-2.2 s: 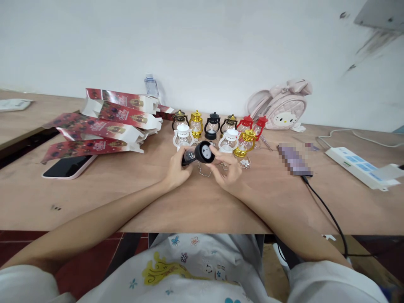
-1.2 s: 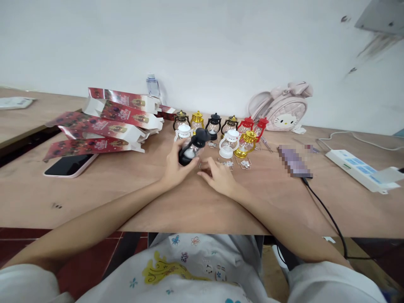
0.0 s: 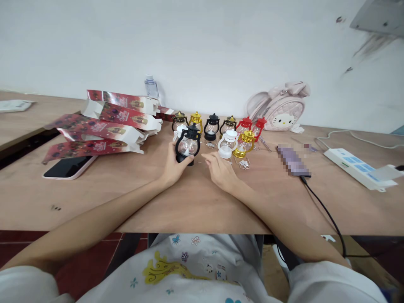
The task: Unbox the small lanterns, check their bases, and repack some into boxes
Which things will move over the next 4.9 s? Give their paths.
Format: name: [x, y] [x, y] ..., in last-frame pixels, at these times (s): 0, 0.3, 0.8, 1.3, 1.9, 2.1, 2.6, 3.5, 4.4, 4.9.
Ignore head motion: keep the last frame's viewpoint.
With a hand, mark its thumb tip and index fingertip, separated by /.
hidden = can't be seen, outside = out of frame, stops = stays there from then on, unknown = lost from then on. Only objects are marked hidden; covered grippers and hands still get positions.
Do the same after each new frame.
black lantern: [188, 146] [190, 147] [192, 149] [196, 151] [197, 154] [198, 156] [197, 156] [197, 158] [202, 164] [202, 167]
thin wire lantern handle: [203, 163] [210, 161] [207, 165] [212, 158] [223, 150] [220, 149] [219, 149] [217, 152] [217, 157] [218, 158]
left hand: [192, 155]/[182, 146] [194, 155]/[188, 144] [196, 157]/[192, 147] [196, 158]/[195, 150] [190, 153]/[185, 153] [190, 152]/[187, 154] [188, 151]/[185, 156] [187, 156]/[185, 156] [193, 163]/[190, 161] [193, 165]/[191, 162]
right hand: [210, 162]/[200, 156] [218, 157]/[212, 149] [216, 166]/[208, 157] [216, 154]/[211, 154] [233, 144]/[224, 157] [224, 146]/[221, 159] [222, 146]/[220, 160] [218, 150]/[219, 157] [217, 154]/[219, 156] [212, 156]/[215, 160]

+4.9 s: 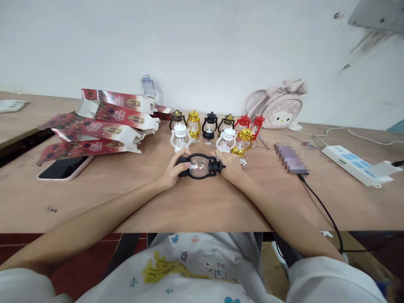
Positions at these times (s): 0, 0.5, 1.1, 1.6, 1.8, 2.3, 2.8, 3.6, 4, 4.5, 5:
black lantern: [200, 166] [199, 166] [199, 167] [194, 158] [198, 162] [199, 159] [196, 155] [198, 154] [200, 153] [202, 155] [205, 151]
left hand: [191, 164]/[189, 162] [194, 166]/[187, 161] [194, 171]/[187, 164] [183, 156]/[186, 155] [186, 158]/[189, 156] [188, 158]/[187, 157] [191, 155]/[184, 154] [194, 157]/[187, 154] [197, 157]/[191, 154] [195, 165]/[194, 158] [189, 164]/[191, 152]
right hand: [210, 155]/[214, 159] [213, 152]/[218, 156] [212, 155]/[215, 158] [221, 153]/[217, 150] [222, 150]/[218, 154] [216, 147]/[219, 151] [228, 138]/[228, 147] [205, 158]/[209, 151] [203, 161]/[206, 147] [201, 165]/[207, 149] [205, 159]/[212, 147]

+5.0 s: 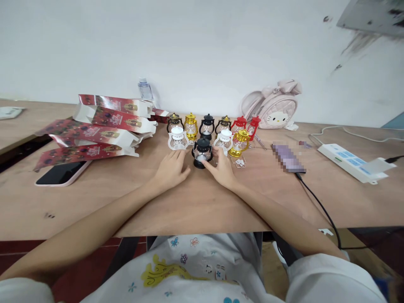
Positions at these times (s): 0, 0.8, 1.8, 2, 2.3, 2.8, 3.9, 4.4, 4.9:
black lantern: [202, 153] [213, 148] stops
red printed cardboard box: [95, 136] [86, 134] [144, 122] [160, 119] [188, 149] [184, 149] [192, 141] [191, 135] [188, 135]
left hand: [187, 166]/[188, 154] [127, 145]/[128, 124] unknown
right hand: [202, 161]/[209, 148] [204, 169]/[201, 160] [201, 172]/[198, 162] [201, 172]/[206, 159] [194, 185]/[202, 156] [191, 188]/[196, 154] [200, 174]/[202, 148] [214, 163]/[204, 157] [213, 164]/[201, 157]

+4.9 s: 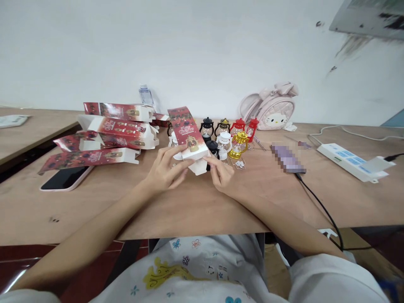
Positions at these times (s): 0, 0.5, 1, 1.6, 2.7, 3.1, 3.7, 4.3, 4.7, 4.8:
red printed cardboard box: [188, 139] [184, 135] [171, 153] [173, 164] [170, 162] [169, 163] [170, 163] [174, 164] [181, 166] [188, 163]
left hand: [185, 169]/[193, 162] [187, 165]/[193, 166] [193, 171]/[203, 168] [191, 176]/[193, 170] [196, 178]/[193, 173] [195, 178]/[195, 172] [194, 179]/[193, 175] [194, 184]/[197, 183] [193, 196]/[196, 199] [193, 194]/[198, 191]
right hand: [213, 166]/[201, 159] [206, 171]/[199, 165] [209, 173]/[199, 172] [207, 171]/[197, 164] [195, 178]/[201, 170] [195, 177]/[201, 169] [192, 180]/[196, 162] [193, 184]/[192, 166] [200, 173]/[192, 154] [199, 182]/[193, 152]

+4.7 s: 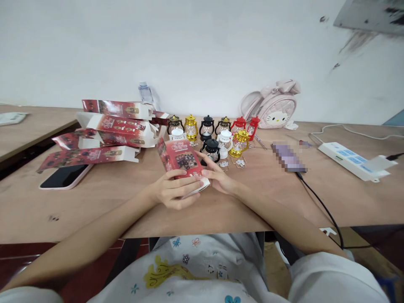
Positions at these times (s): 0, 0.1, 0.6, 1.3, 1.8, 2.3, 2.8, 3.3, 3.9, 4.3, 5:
black lantern: [211, 151] [211, 151] [211, 151] [213, 152] [221, 146] [204, 136] [207, 128] [201, 135] [198, 148] [203, 147] [203, 157]
thin wire lantern handle: hidden hidden hidden hidden hidden [204, 115] [212, 123] [204, 134] hidden hidden hidden
red printed cardboard box: [182, 164] [188, 161] [197, 146] [191, 154] [190, 154] [192, 157] [195, 160] [195, 162] [198, 162] [198, 161] [201, 165]
left hand: [193, 194]/[197, 198] [194, 193]/[199, 190] [195, 174]/[180, 141] [195, 174]/[182, 136] [195, 172]/[177, 133] unknown
right hand: [201, 172]/[192, 152] [200, 180]/[194, 150] [192, 176]/[205, 150] [209, 157]/[215, 140] [218, 148]/[225, 136] [225, 97]/[194, 118] [200, 128]/[227, 99] [193, 144]/[202, 113] [195, 153]/[200, 146] [204, 153]/[198, 149] [211, 137]/[202, 124]

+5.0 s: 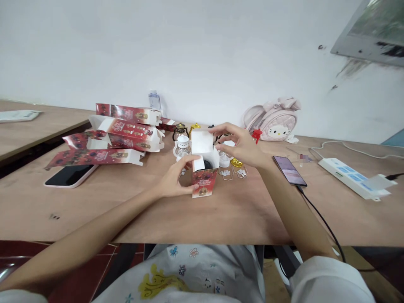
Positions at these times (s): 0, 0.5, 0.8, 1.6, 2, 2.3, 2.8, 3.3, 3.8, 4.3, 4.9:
red printed cardboard box: [205, 173] [204, 174] [205, 176] [204, 176] [202, 177] [207, 167] [201, 101] [191, 114] stops
white lantern: [224, 158] [224, 158] [224, 158] [224, 158] [224, 158] [224, 158] [224, 158] [224, 158] [224, 158] [220, 149] [195, 173]
left hand: [197, 184]/[201, 158] [199, 183]/[198, 156] [199, 182]/[191, 153] [199, 182]/[196, 155] [203, 188]/[204, 161] [205, 195]/[206, 168] [207, 205]/[214, 190] [205, 207]/[211, 195] [204, 205]/[212, 194] [203, 199]/[211, 189] [206, 179]/[204, 168]
right hand: [216, 146]/[208, 133] [204, 161]/[196, 144] [207, 164]/[192, 153] [204, 168]/[189, 153] [200, 182]/[189, 154] [208, 174]/[195, 143] [203, 105]/[202, 90] [192, 114]/[194, 106] [204, 108]/[204, 107] [231, 153]/[226, 142] [220, 172]/[222, 164]

